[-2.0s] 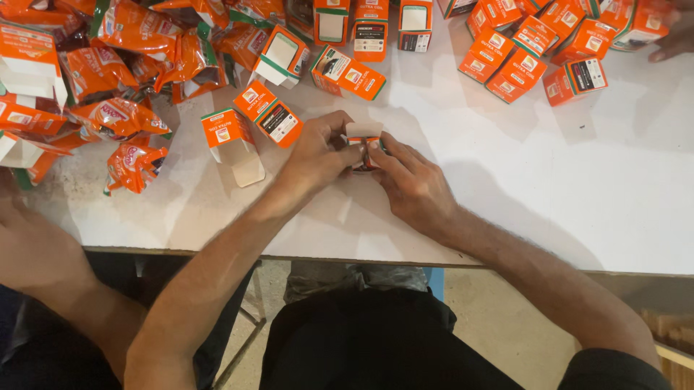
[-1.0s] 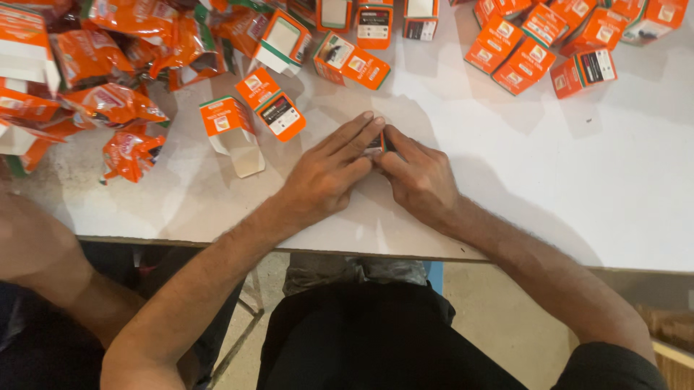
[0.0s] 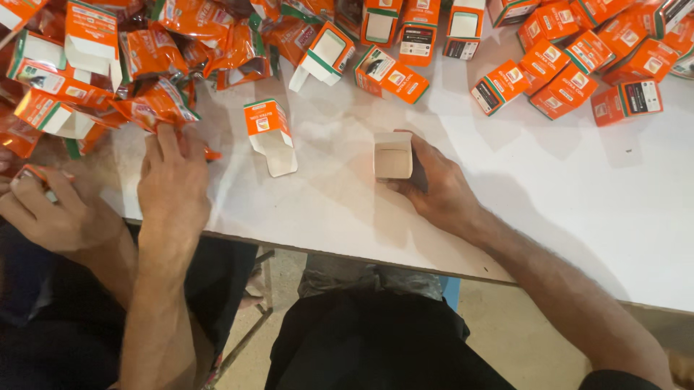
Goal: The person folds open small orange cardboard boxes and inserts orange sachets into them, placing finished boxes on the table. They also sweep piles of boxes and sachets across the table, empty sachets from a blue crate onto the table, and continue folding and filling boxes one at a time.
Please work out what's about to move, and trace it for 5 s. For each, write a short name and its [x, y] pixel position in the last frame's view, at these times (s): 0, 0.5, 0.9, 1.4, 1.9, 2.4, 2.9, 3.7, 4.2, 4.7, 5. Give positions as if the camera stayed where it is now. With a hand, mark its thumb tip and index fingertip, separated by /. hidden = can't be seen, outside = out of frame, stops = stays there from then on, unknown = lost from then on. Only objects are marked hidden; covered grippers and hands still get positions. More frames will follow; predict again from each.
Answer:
small orange cardboard box: [394, 157] [399, 162] [406, 167] [395, 164] [396, 160] [394, 157] [395, 164] [400, 166] [463, 123] [533, 74] [533, 74]
small orange cardboard box: [391, 76] [391, 76] [391, 76] [391, 76] [391, 76] [391, 76] [391, 76] [391, 76] [404, 94] [402, 148] [403, 149]
orange sachet: [190, 148] [331, 188] [397, 176] [390, 160] [393, 156] [391, 155] hidden hidden hidden hidden hidden
orange sachet: [236, 48] [236, 48] [236, 48] [236, 48] [236, 48] [236, 48] [236, 48] [236, 48] [236, 48] [249, 51] [269, 67]
left hand: [189, 176]/[185, 137] [344, 206]/[318, 175] [399, 216]/[391, 175] [390, 158]/[385, 134] [392, 166]/[385, 144] [383, 170]/[391, 151] [389, 163]/[406, 144] [389, 197]/[398, 179] [397, 108]/[405, 91] [244, 58]/[253, 29] [250, 59]/[233, 61]
right hand: [391, 187]/[401, 131] [393, 192]/[401, 149] [395, 191]/[401, 153] [394, 195]/[402, 150] [393, 191]/[408, 145] [396, 187]/[398, 154] [394, 187]/[410, 166] [392, 189]/[401, 142] [447, 130]/[512, 56] [403, 178]/[412, 133] [404, 181]/[412, 136]

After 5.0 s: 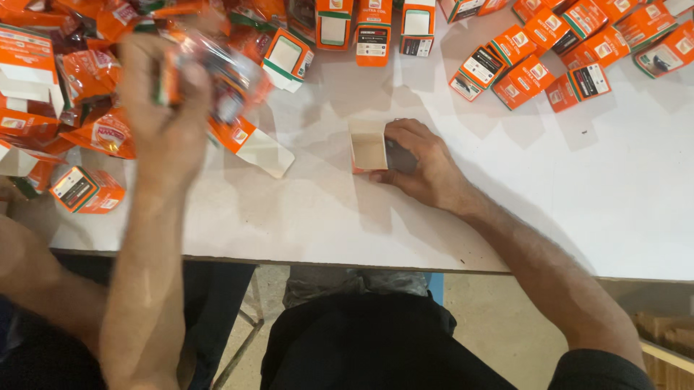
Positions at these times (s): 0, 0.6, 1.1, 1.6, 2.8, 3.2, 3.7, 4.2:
small orange cardboard box: [370, 148] [389, 157] [375, 151] [370, 144] [374, 153] [442, 54] [475, 30] [475, 30]
small orange cardboard box: [287, 58] [287, 58] [287, 58] [287, 58] [287, 58] [287, 58] [394, 123] [385, 127]
orange sachet: [222, 78] [370, 162] [367, 147] [363, 138] hidden hidden hidden hidden
orange sachet: [190, 74] [359, 204] [364, 212] stops
left hand: [201, 71]/[183, 75] [358, 187]/[366, 162] [362, 142]/[352, 106] [366, 150]/[368, 134] [369, 178]/[371, 162] [286, 117]/[276, 83] [323, 115]/[323, 87] [254, 113]/[258, 93]
right hand: [375, 180]/[379, 135] [381, 181]/[384, 138] [373, 178]/[382, 138] [376, 175]/[374, 135] [374, 171]/[394, 141] [415, 109]/[455, 59] [388, 148]/[407, 95] [383, 153]/[394, 106]

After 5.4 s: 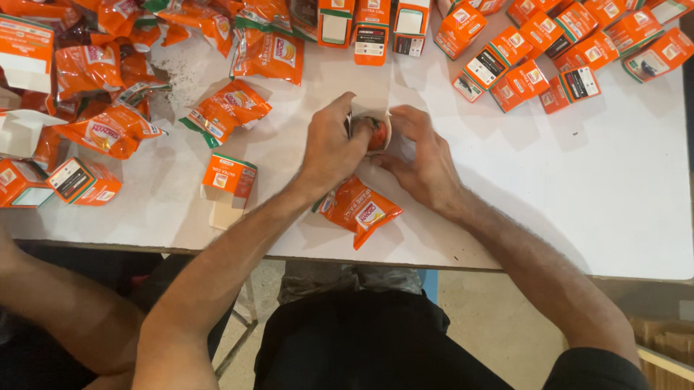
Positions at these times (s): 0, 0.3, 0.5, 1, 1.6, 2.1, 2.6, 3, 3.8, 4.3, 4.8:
small orange cardboard box: [371, 128] [368, 135] [369, 138] [372, 142] [373, 143] [453, 39] [438, 52] stops
small orange cardboard box: [335, 23] [335, 23] [335, 23] [335, 23] [335, 23] [335, 23] [371, 73] [395, 107] [386, 156] [396, 171] [385, 167]
orange sachet: [359, 209] [359, 209] [359, 209] [359, 209] [359, 209] [359, 209] [359, 209] [359, 209] [372, 214] [371, 165] [373, 161]
orange sachet: hidden hidden hidden hidden hidden hidden [372, 21] [382, 60] [377, 95] stops
left hand: [367, 119]/[369, 108] [357, 123]/[361, 127] [361, 129]/[356, 130] [366, 164]/[379, 139] [356, 167]/[368, 156] [322, 77]/[319, 32] [368, 89]/[394, 30] [367, 135]/[410, 75] [346, 221]/[391, 200] [369, 184]/[373, 178] [385, 183]/[382, 170]
right hand: [378, 160]/[398, 111] [376, 163]/[374, 128] [375, 164]/[372, 134] [378, 164]/[400, 126] [375, 163]/[385, 124] [418, 103]/[468, 54] [406, 117]/[449, 71] [400, 132]/[418, 74] [389, 176]/[396, 125] [384, 187]/[382, 152] [387, 189]/[387, 151]

